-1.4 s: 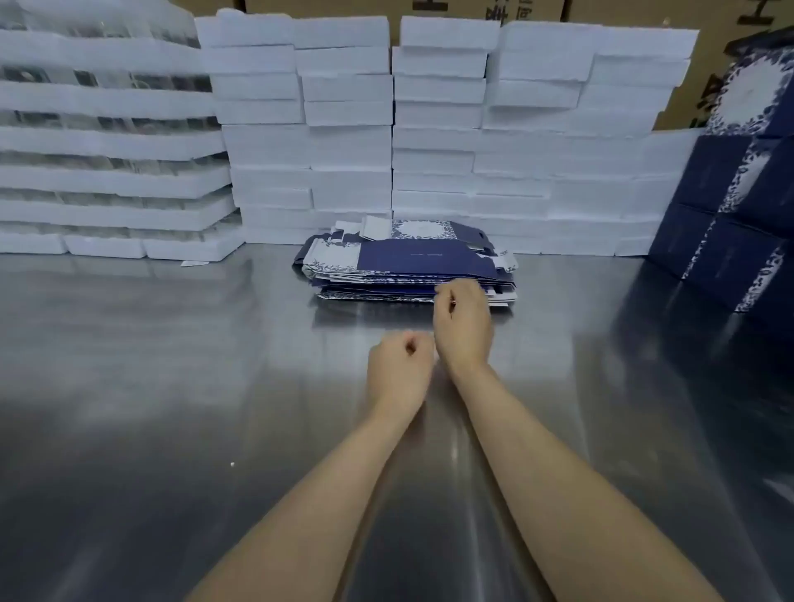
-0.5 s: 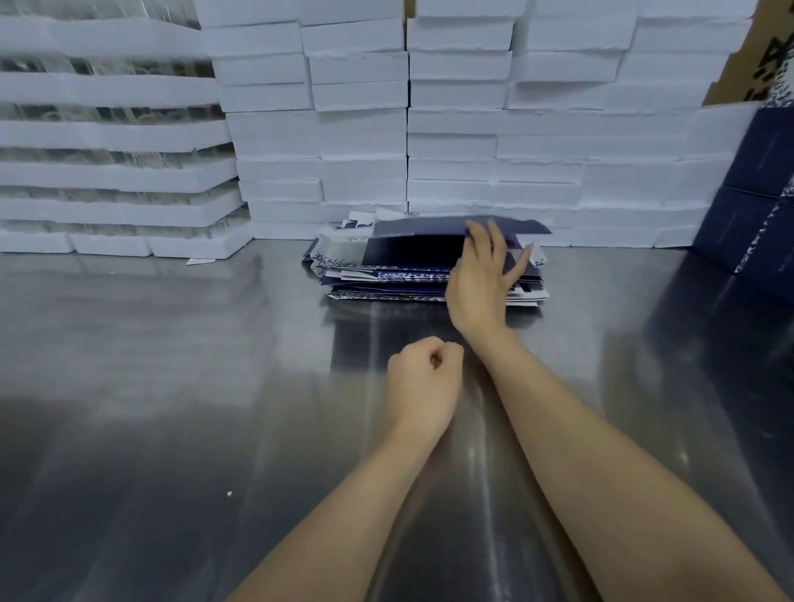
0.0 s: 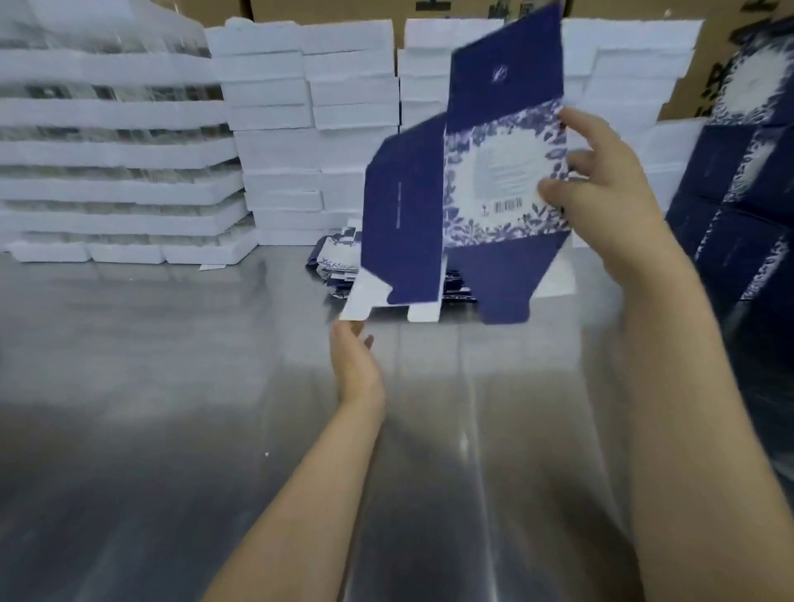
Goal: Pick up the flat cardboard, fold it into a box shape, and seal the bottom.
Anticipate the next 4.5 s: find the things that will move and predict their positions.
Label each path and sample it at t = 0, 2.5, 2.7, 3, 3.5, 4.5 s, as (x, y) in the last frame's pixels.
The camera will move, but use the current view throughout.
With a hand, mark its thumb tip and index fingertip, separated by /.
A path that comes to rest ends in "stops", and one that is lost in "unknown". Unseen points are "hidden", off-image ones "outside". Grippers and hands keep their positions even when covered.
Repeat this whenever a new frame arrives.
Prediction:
navy floral cardboard box: (465, 199) (510, 301) (496, 288) (447, 265) (453, 284) (421, 276)
left hand: (347, 319)/(361, 306) (472, 375)/(452, 304) (474, 367)/(440, 285) (397, 325)/(388, 267) (381, 294)/(386, 292) (341, 286)/(363, 290)

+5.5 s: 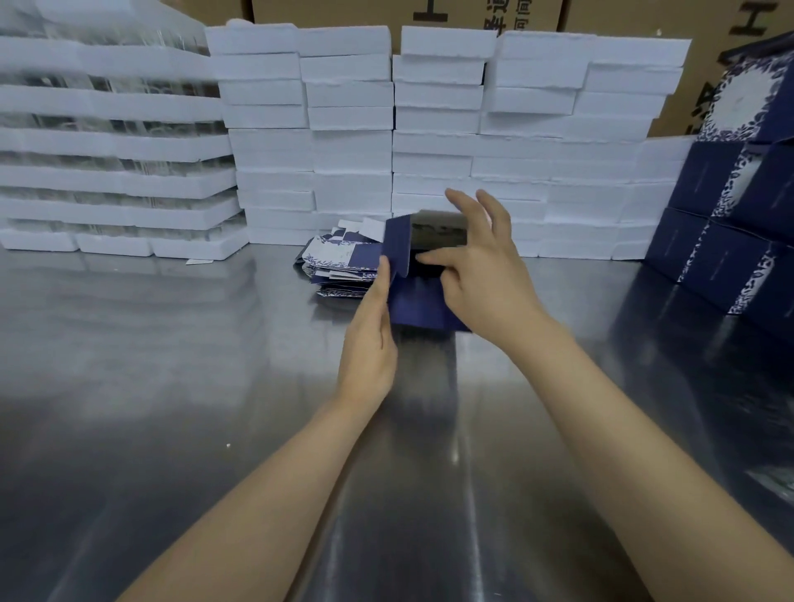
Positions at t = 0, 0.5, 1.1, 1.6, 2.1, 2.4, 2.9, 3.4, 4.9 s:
navy floral cardboard box: (424, 273) (444, 274) (456, 281) (442, 274) (444, 277) (444, 279) (442, 282) (396, 276) (428, 280)
left hand: (382, 312)/(383, 257) (386, 322)/(405, 267) (385, 325)/(411, 270) (395, 322)/(405, 267) (411, 322)/(415, 275) (412, 320)/(403, 265) (416, 318)/(383, 274) (356, 285)/(345, 260) (415, 329)/(414, 315)
right hand: (457, 262)/(421, 258) (506, 268)/(476, 192) (480, 258)/(449, 216) (463, 228)/(449, 244) (454, 268)/(442, 220) (461, 267)/(444, 219) (443, 272)/(477, 248) (444, 273)/(442, 254) (463, 311)/(457, 298)

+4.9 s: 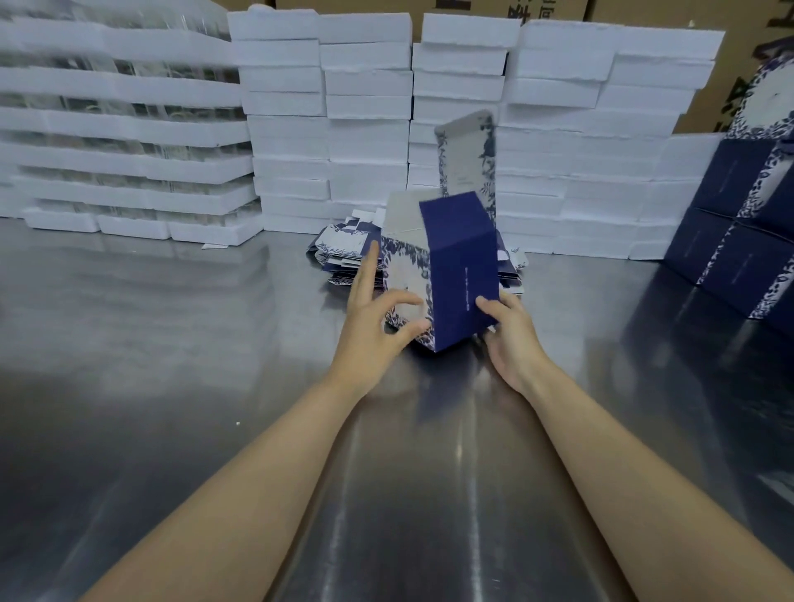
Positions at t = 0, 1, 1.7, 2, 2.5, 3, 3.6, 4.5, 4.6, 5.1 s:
navy floral cardboard box: (440, 271) (438, 308) (436, 308) (436, 313) (441, 318) (437, 314) (435, 310) (432, 305) (431, 304) (422, 309)
left hand: (425, 319)/(425, 305) (415, 287)/(415, 264) (376, 273)/(397, 259) (386, 256)/(388, 260) (377, 259)/(378, 262) (405, 263)/(368, 298) (391, 276)/(365, 292) (399, 234)/(355, 266) (387, 202)/(369, 236) (354, 260)/(405, 255)
right hand: (474, 304)/(469, 291) (481, 257)/(461, 261) (478, 263)/(486, 265) (480, 262)/(502, 275) (490, 269)/(508, 273) (475, 272)/(517, 295) (481, 287)/(507, 295) (489, 235)/(504, 281) (505, 229)/(501, 270) (491, 260)/(458, 253)

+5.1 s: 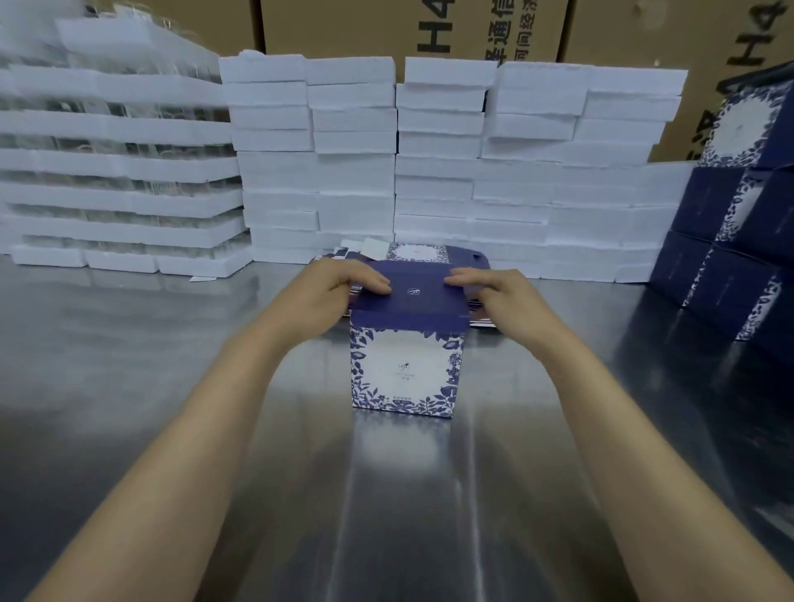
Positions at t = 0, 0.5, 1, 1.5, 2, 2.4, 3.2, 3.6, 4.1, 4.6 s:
left hand: (338, 294)/(388, 289) (403, 300)/(412, 285) (402, 250)/(408, 249) (412, 249)/(415, 248) (383, 228)/(387, 242) (384, 325)/(399, 313) (418, 306)/(380, 279) (379, 293)/(358, 268) (371, 296)/(366, 269) (376, 295)/(369, 270)
right hand: (475, 290)/(442, 284) (435, 305)/(420, 290) (424, 253)/(416, 250) (434, 256)/(424, 254) (459, 223)/(451, 231) (442, 295)/(437, 288) (408, 287)/(423, 278) (432, 306)/(427, 284) (438, 301)/(433, 295) (440, 286)/(453, 297)

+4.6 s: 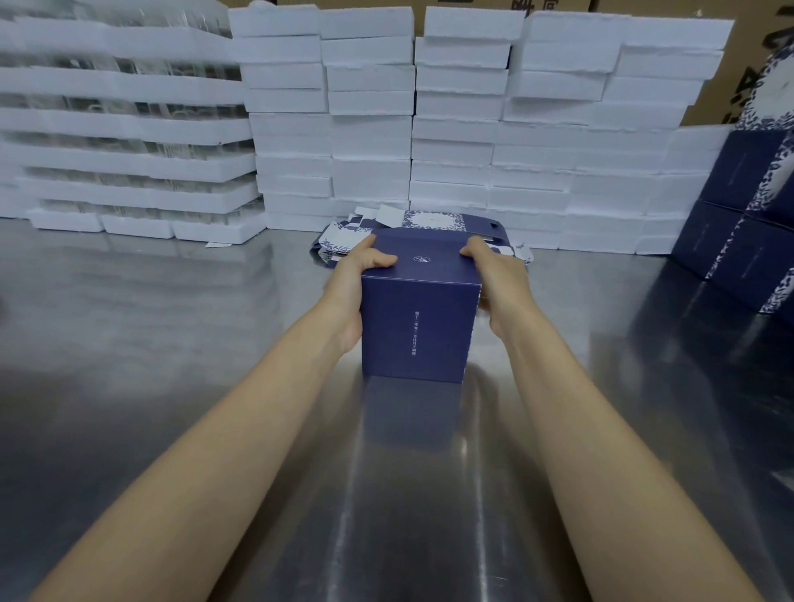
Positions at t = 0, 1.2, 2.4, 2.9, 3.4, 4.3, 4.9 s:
navy floral cardboard box: (419, 308) (408, 314) (408, 310) (414, 312) (427, 318) (440, 314) (394, 300)
left hand: (397, 258)/(389, 233) (383, 246)/(346, 231) (397, 255)/(358, 249) (410, 261)/(355, 236) (420, 266)/(373, 238) (483, 311)/(423, 238) (410, 306)/(402, 219)
right hand: (460, 251)/(474, 261) (468, 255)/(460, 260) (455, 263)/(463, 267) (450, 254)/(459, 261) (450, 240)/(467, 244) (457, 254)/(466, 257) (442, 313)/(460, 282)

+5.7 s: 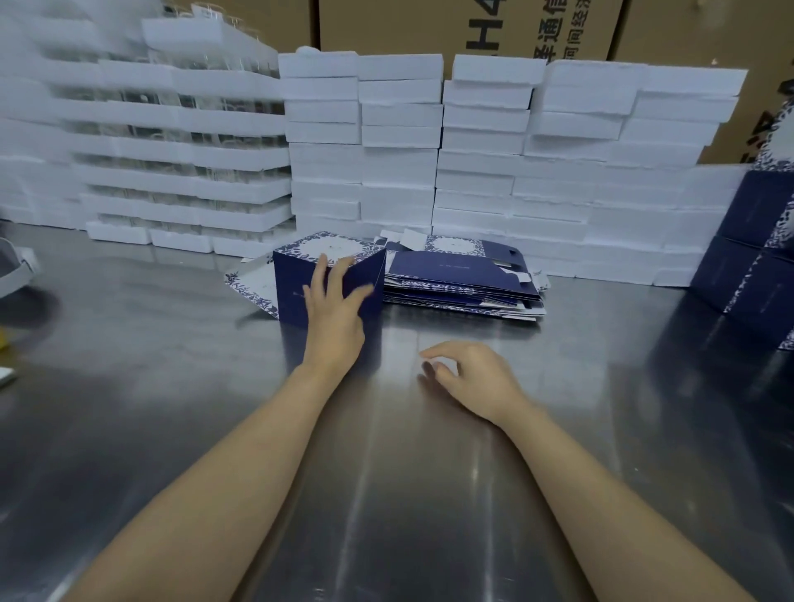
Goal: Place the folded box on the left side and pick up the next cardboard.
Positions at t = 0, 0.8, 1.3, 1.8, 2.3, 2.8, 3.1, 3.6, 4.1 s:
navy floral cardboard box: (328, 281) (404, 299) (282, 272) (308, 236) (316, 230) stops
left hand: (348, 312)/(368, 280) (381, 321)/(324, 288) (321, 297)/(231, 272) (334, 261)/(282, 238) (342, 270)/(345, 250) (451, 348)/(445, 324) (453, 348)/(451, 324) (453, 348)/(449, 332) (452, 349)/(453, 332)
right hand: (437, 360)/(420, 352) (435, 345)/(446, 298) (434, 333)/(413, 313) (466, 327)/(452, 325) (465, 320)/(456, 330) (474, 313)/(468, 299) (458, 321)/(460, 289) (461, 316)/(469, 284) (475, 309)/(474, 269)

